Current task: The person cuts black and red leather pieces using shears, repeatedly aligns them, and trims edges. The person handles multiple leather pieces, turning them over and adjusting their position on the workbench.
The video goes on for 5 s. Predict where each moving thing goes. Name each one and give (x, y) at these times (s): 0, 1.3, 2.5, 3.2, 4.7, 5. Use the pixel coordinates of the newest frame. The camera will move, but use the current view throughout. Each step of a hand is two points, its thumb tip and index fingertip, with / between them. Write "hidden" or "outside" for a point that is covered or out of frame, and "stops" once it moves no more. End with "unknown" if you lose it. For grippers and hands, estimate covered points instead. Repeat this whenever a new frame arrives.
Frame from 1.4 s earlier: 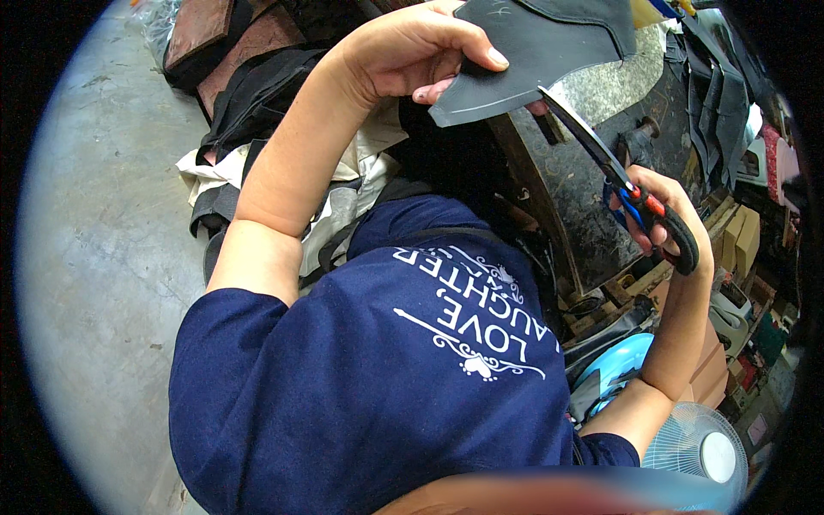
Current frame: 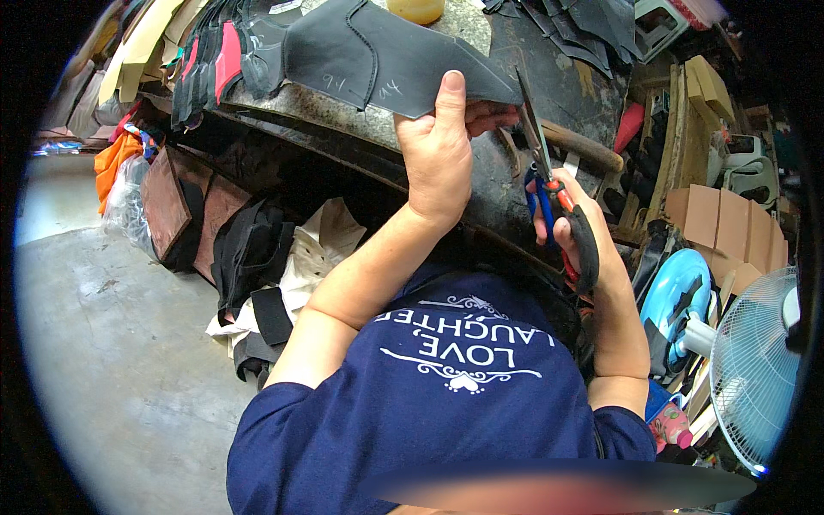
black and red leather shoe upper: (380, 58) (395, 112) (369, 121) (404, 148) (477, 269) (474, 272)
shears with blue, red and black handles: (547, 180) (570, 66) stops
left hand: (454, 70)/(481, 76) (443, 166)/(457, 173) (338, 135)/(342, 101) (384, 160)/(382, 122) (444, 128)/(442, 103) (467, 133)/(471, 110)
right hand: (537, 221)/(538, 184) (585, 88)/(598, 70) (429, 136)/(422, 147) (437, 90)/(428, 104) (488, 114)/(481, 159) (500, 127)/(474, 169)

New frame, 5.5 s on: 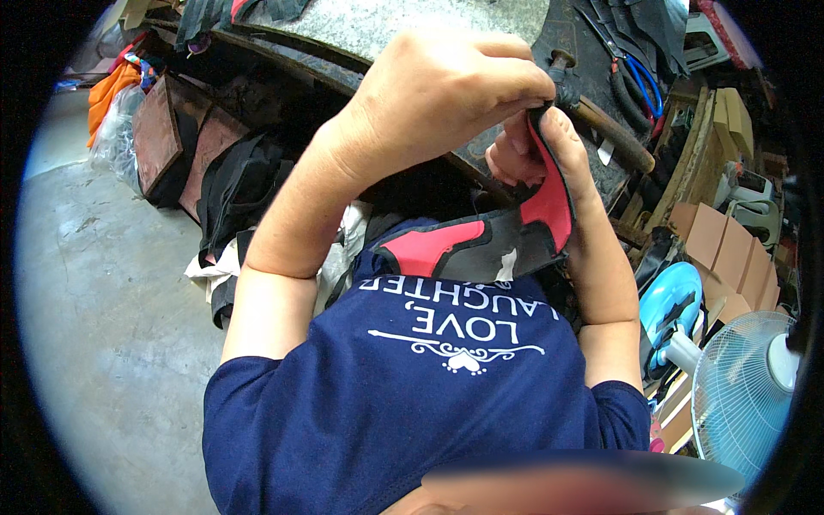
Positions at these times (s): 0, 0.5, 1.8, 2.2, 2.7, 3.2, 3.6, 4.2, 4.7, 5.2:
black and red leather shoe upper: (505, 242) (498, 250) (593, 200) (579, 192) (573, 193) (570, 194) (567, 197) (563, 199) (559, 201) (559, 205)
left hand: (522, 98)/(536, 86) (489, 113)/(485, 98) (468, 108)/(474, 72) (487, 139)/(501, 104) (488, 144)/(492, 120) (482, 145)/(486, 129) (476, 145)/(482, 129) (484, 143)/(494, 127) (498, 146)/(507, 131) (524, 156)/(522, 139)
right hand: (557, 108)/(522, 150) (498, 125)/(495, 158) (622, 178)/(632, 168) (607, 177)/(618, 164) (603, 176)/(614, 163) (599, 179)/(609, 164) (592, 178)/(602, 164) (587, 182)/(598, 164) (584, 183)/(592, 165) (580, 184)/(589, 166)

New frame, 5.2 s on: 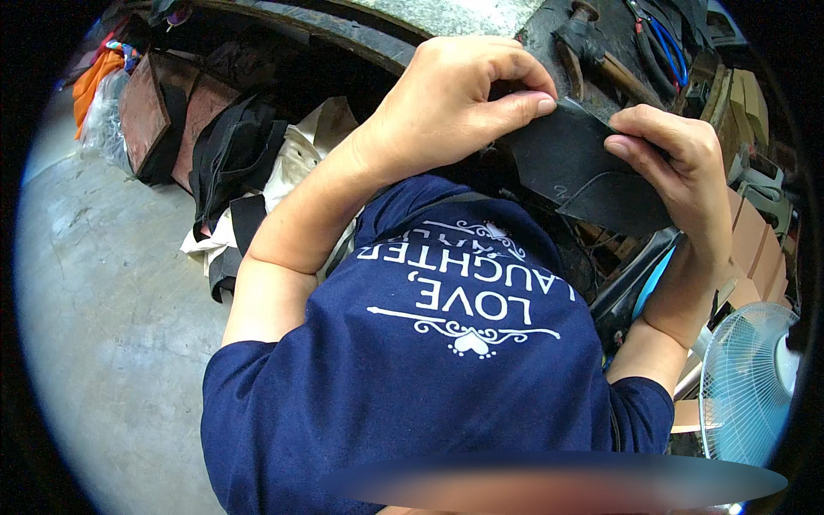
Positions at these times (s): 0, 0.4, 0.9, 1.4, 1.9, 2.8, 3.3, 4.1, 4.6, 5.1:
black and red leather shoe upper: (586, 167) (580, 164) (557, 162) (572, 157) (571, 152) (383, 103) (390, 102) (397, 96) (395, 97) (392, 106)
wooden-handled hammer: (608, 67) (608, 67) (608, 67) (608, 67) (608, 67) (624, 57) outside (580, 19) (559, 2) outside
left hand: (547, 109)/(545, 91) (553, 116)/(548, 98) (544, 111)/(545, 91) (528, 73)/(525, 68) (500, 33)/(506, 53) (376, 55)/(376, 12) (377, 47)/(379, 8) (383, 39)/(384, 3) stops
right hand: (610, 146)/(619, 127) (599, 137)/(606, 114) (577, 108)/(579, 99) (575, 101)/(589, 104) (575, 92)/(589, 94) (627, 66)/(634, 47) outside (574, 45)/(571, 19) (568, 15)/outside (559, 7)/outside

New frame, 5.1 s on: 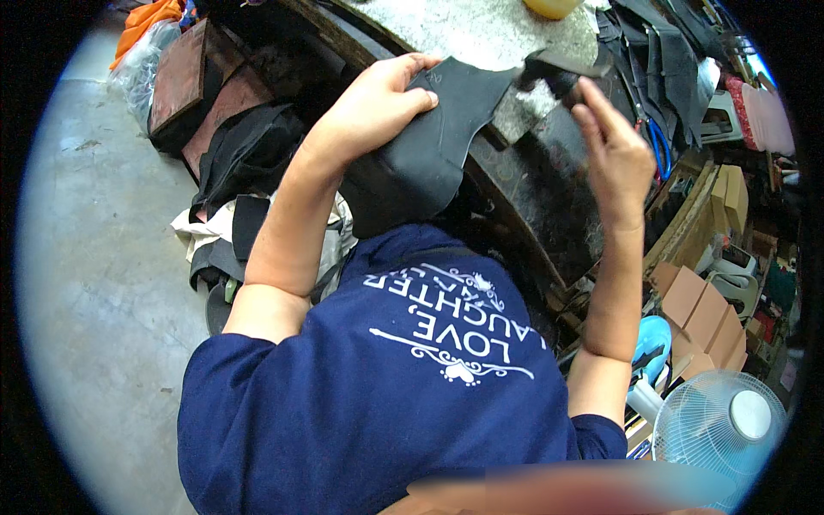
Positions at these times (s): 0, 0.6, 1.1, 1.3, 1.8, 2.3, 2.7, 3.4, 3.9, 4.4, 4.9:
black and red leather shoe upper: (422, 154) (425, 146) (425, 71) (428, 79) (507, 165) (507, 177) (499, 166) (497, 170) (490, 171) stops
wooden-handled hammer: (574, 93) (542, 121) (592, 143) (606, 156) stops
left hand: (433, 98)/(441, 67) (436, 93)/(445, 63) (324, 7)/outside (335, 26)/(339, 11) (487, 123)/(494, 61) (515, 132)/(509, 118) (504, 116)/(508, 101) (500, 122)/(507, 108) (509, 122)/(510, 112) (511, 121)/(512, 111) (524, 119)/(523, 108)
right hand: (578, 105)/(585, 79) (552, 136)/(560, 111) (575, 185)/(589, 134) (515, 191)/(518, 150) (539, 153)/(536, 140) (546, 109)/(536, 111) (526, 134)/(515, 133) (520, 141)/(505, 138) (513, 144)/(499, 144) stops

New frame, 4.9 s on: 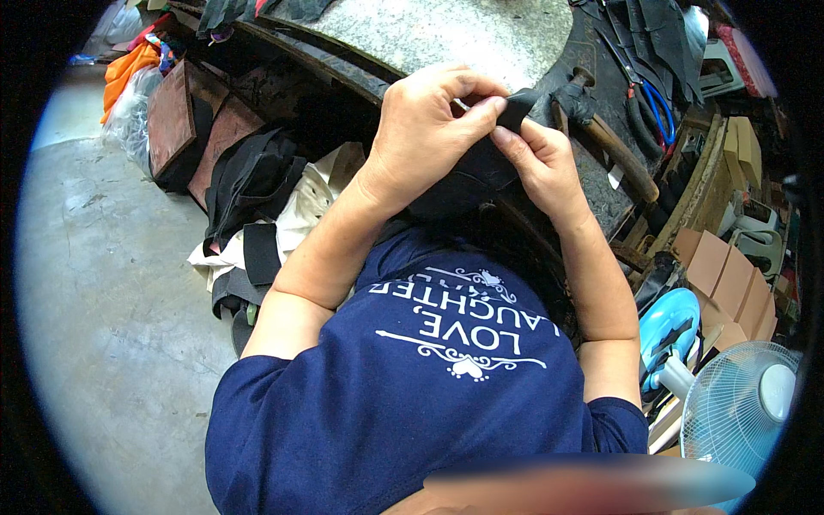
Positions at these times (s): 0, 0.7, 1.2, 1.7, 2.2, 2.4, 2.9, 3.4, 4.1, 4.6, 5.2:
black and red leather shoe upper: (474, 174) (471, 185) (478, 178) (442, 165) (447, 157) (448, 154) (450, 155) (449, 154) (451, 74) (492, 92) (492, 92)
wooden-handled hammer: (599, 131) (599, 131) (599, 131) (599, 130) (547, 85) (578, 66) (521, 95) (578, 78) (606, 123) hidden hidden
left hand: (499, 108)/(497, 96) (517, 96)/(513, 84) (529, 80)/(523, 71) (439, 117)/(432, 123) (438, 106)/(426, 109) (443, 105)/(430, 107) (449, 105)/(438, 107) (438, 110)/(426, 110) (540, 161)/(540, 148) (468, 62)/(449, 70) outside
right hand: (488, 136)/(485, 141) (489, 136)/(488, 146) (496, 132)/(493, 146) (596, 144)/(608, 114) (557, 88)/(560, 58) (568, 87)/(571, 56) (532, 104)/(532, 72) (584, 95)/(588, 66) (614, 138)/(618, 117) (536, 46)/(522, 17) outside

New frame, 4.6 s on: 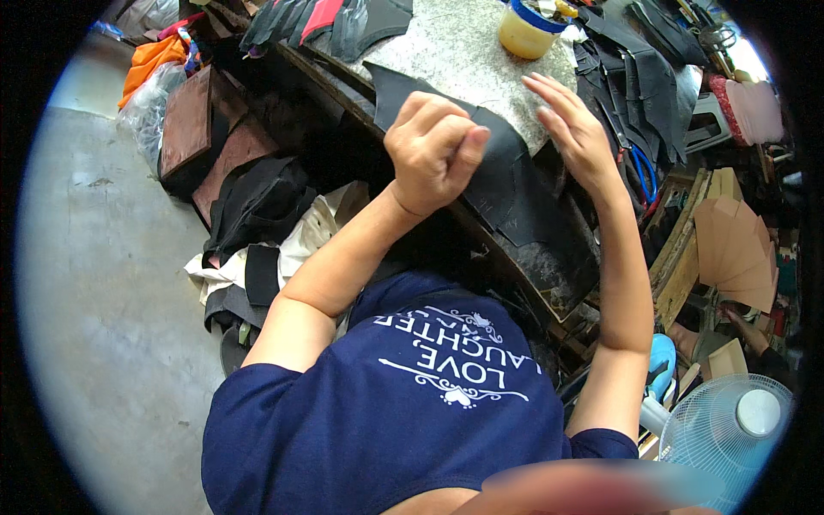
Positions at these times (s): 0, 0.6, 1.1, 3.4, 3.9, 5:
black and red leather shoe upper: (502, 174) (502, 174) (502, 174) (475, 140) (462, 169) (465, 163)
plastic jar of yellow glue: (528, 33) (532, 38) (534, 47) (542, 88) (542, 88) hidden
left hand: (489, 128)/(472, 132) (534, 38)/(521, 3) (547, 12)/outside (485, 154)/(482, 129) (466, 148)/(467, 121) (475, 168)/(475, 141)
right hand: (543, 115)/(535, 86) (523, 38)/(559, 7) (499, 58)/(545, 25) (534, 153)/(526, 144) (585, 166)/(575, 143) (523, 183)/(512, 173)

